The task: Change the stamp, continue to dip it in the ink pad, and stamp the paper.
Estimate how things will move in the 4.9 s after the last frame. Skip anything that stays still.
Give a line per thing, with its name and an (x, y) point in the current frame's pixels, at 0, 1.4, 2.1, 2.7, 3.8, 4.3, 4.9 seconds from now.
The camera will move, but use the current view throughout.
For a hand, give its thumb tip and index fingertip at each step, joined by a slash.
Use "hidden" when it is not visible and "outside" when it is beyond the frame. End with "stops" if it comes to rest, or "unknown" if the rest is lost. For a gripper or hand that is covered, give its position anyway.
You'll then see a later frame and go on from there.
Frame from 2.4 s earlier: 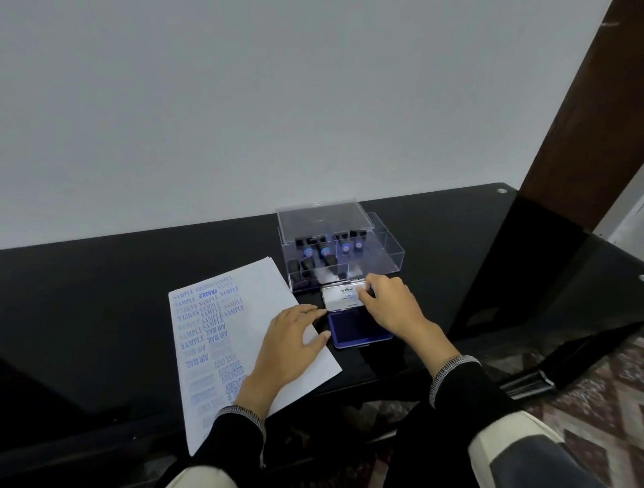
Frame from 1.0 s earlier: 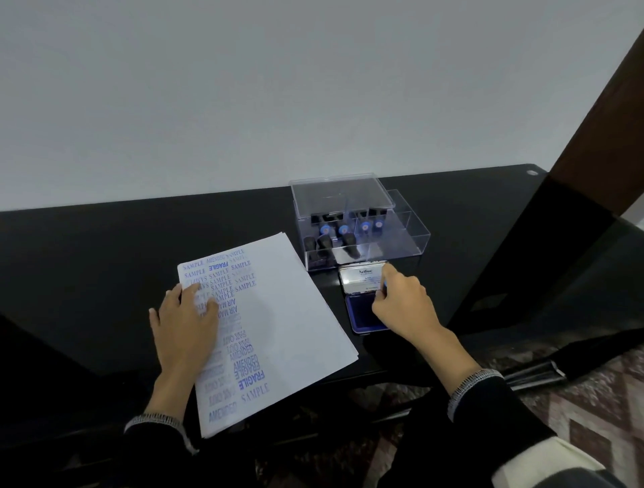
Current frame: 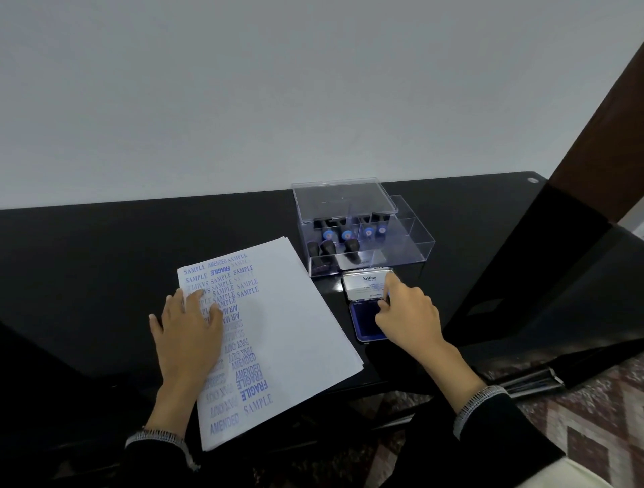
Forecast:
black rubber stamp with blue cap: (386, 299) (257, 278) (245, 286) (243, 287) (243, 288) (244, 288) (283, 273)
left hand: (214, 306)/(198, 291) (225, 306)/(230, 289) (225, 305)/(232, 293) (225, 304)/(232, 293) (218, 298)/(173, 290) stops
right hand: (385, 301)/(390, 296) (261, 278)/(263, 276) (247, 283)/(247, 272) (242, 291)/(241, 273) (245, 293)/(241, 275) (246, 292)/(243, 277) (278, 274)/(278, 268)

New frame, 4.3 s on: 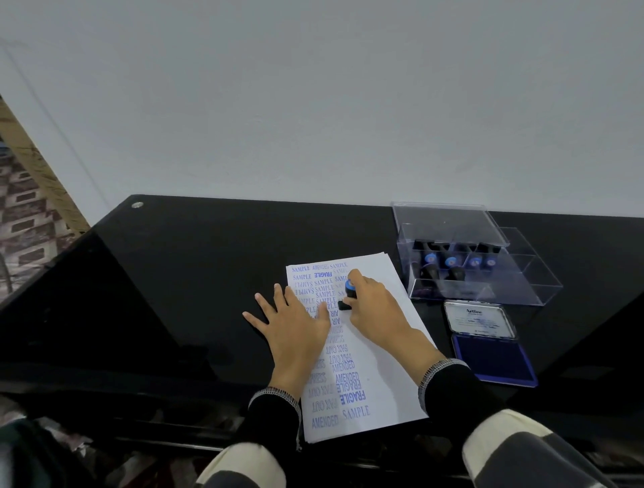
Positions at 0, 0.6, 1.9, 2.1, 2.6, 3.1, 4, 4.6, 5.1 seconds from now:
black rubber stamp with blue cap: (348, 296) (386, 289) (554, 355) (547, 349) (512, 348) (507, 350) (515, 349) (508, 350) (509, 350)
left hand: (322, 301)/(285, 286) (323, 301)/(285, 285) (481, 367)/(460, 318) (476, 371)/(458, 320) (468, 357)/(461, 322) (314, 300)/(316, 291) (310, 315)/(295, 301) stops
right hand: (348, 300)/(348, 286) (381, 289)/(383, 283) (551, 346)/(550, 344) (542, 337)/(536, 343) (499, 346)/(508, 342) (498, 352)/(505, 353) (501, 349)/(512, 349) (497, 353)/(507, 355) (498, 352)/(507, 354)

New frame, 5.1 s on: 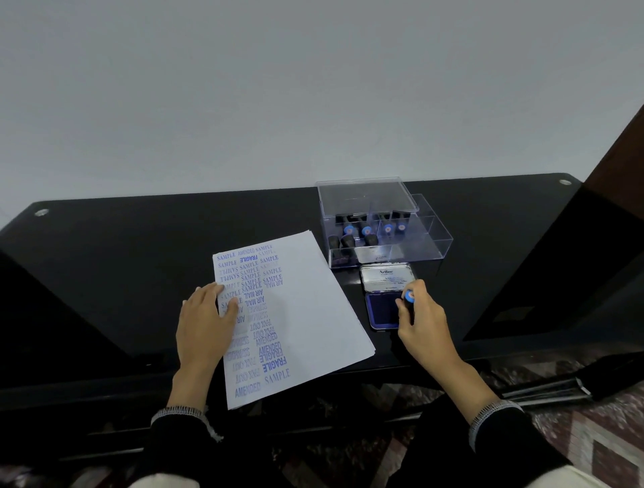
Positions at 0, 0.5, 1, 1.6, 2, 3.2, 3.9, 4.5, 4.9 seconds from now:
black rubber stamp with blue cap: (408, 299) (401, 297) (280, 265) (275, 275) stops
left hand: (234, 299)/(220, 286) (238, 295)/(228, 282) (255, 302)/(252, 283) (256, 302)/(258, 283) (257, 302)/(260, 285) (237, 292)/(209, 277) stops
right hand: (400, 302)/(405, 302) (397, 301)/(399, 302) (275, 264)/(277, 259) (272, 273)/(273, 265) (271, 275)/(270, 267) (271, 281)/(272, 268) (273, 284)/(273, 268) (277, 286)/(275, 271) (273, 288)/(272, 266)

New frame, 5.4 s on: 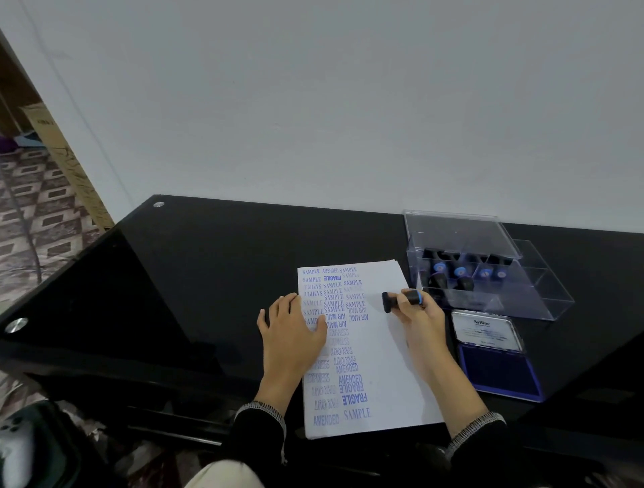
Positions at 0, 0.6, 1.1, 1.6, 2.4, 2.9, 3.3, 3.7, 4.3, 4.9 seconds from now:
black rubber stamp with blue cap: (401, 300) (402, 302) (460, 320) (518, 315) (431, 246) (421, 257) stops
black rubber stamp with blue cap: (437, 265) (437, 265) (437, 265) (437, 265) hidden hidden (470, 225) (526, 341) (520, 350) (502, 351)
left hand: (320, 311)/(299, 292) (321, 311)/(300, 292) (322, 315)/(317, 302) (418, 316)/(421, 279) (415, 316)/(405, 288) (419, 318)/(413, 304) (417, 320)/(415, 311) (439, 327)/(440, 317) (490, 393)/(467, 330) (356, 304)/(345, 283)
right hand: (398, 298)/(398, 294) (398, 301)/(403, 295) (442, 321)/(449, 313) (513, 324)/(518, 313) (420, 239)/(430, 242) (439, 252)/(451, 245) (466, 228)/(462, 232) (520, 323)/(521, 344) (511, 335)/(518, 350) (500, 357)/(511, 361)

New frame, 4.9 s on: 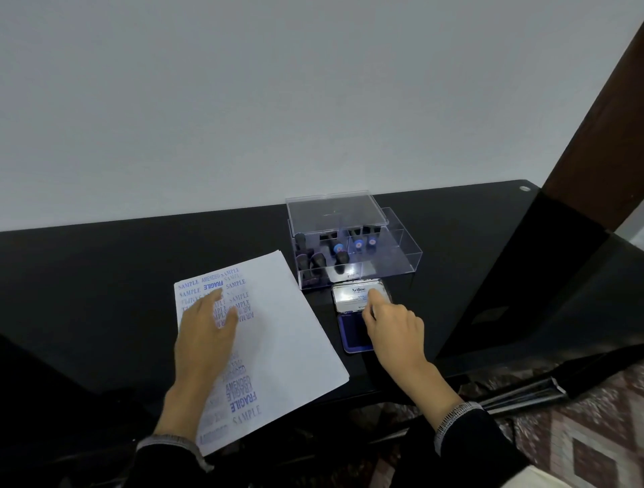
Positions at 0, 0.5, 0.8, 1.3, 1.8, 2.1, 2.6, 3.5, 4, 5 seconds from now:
black rubber stamp with blue cap: (371, 311) (371, 312) (371, 311) (371, 305) (374, 304) (364, 302) (353, 307) (248, 306) (246, 309) (246, 312)
left hand: (234, 306)/(221, 287) (223, 316)/(191, 301) (223, 315)/(191, 301) (223, 316)/(192, 300) (222, 315)/(194, 301) (222, 315)/(194, 302) (220, 315)/(192, 300) (218, 334)/(225, 322) (218, 332)/(226, 321) (201, 327)/(193, 315)
right hand: (372, 317)/(377, 318) (375, 321)/(378, 320) (372, 313)/(375, 316) (372, 297)/(376, 304) (371, 299)/(378, 308) (356, 308)/(363, 309) (352, 316)/(355, 311) (238, 305)/(249, 304) (235, 311)/(243, 308) (237, 314)/(241, 307)

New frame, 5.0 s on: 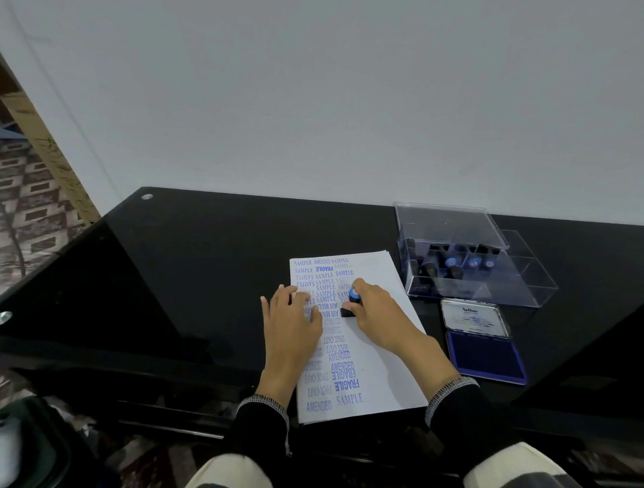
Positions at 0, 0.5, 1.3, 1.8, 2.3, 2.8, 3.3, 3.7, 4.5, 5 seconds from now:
black rubber stamp with blue cap: (352, 302) (353, 302) (403, 297) (456, 310) (575, 358) (537, 346) (518, 348) (505, 350) stops
left hand: (313, 304)/(306, 292) (313, 303)/(301, 286) (315, 304)/(301, 287) (316, 306)/(318, 315) (424, 321)/(417, 304) (472, 371)/(451, 319) (469, 367)/(450, 319) (468, 366)/(451, 319) (322, 309)/(317, 293) (322, 309)/(317, 293)
right hand: (347, 302)/(352, 297) (347, 301)/(352, 296) (403, 291)/(399, 294) (444, 302)/(439, 306) (559, 341)/(553, 352) (525, 332)/(530, 358) (501, 342)/(514, 356) (495, 344)/(507, 350) (497, 348)/(507, 353) (494, 350)/(505, 353)

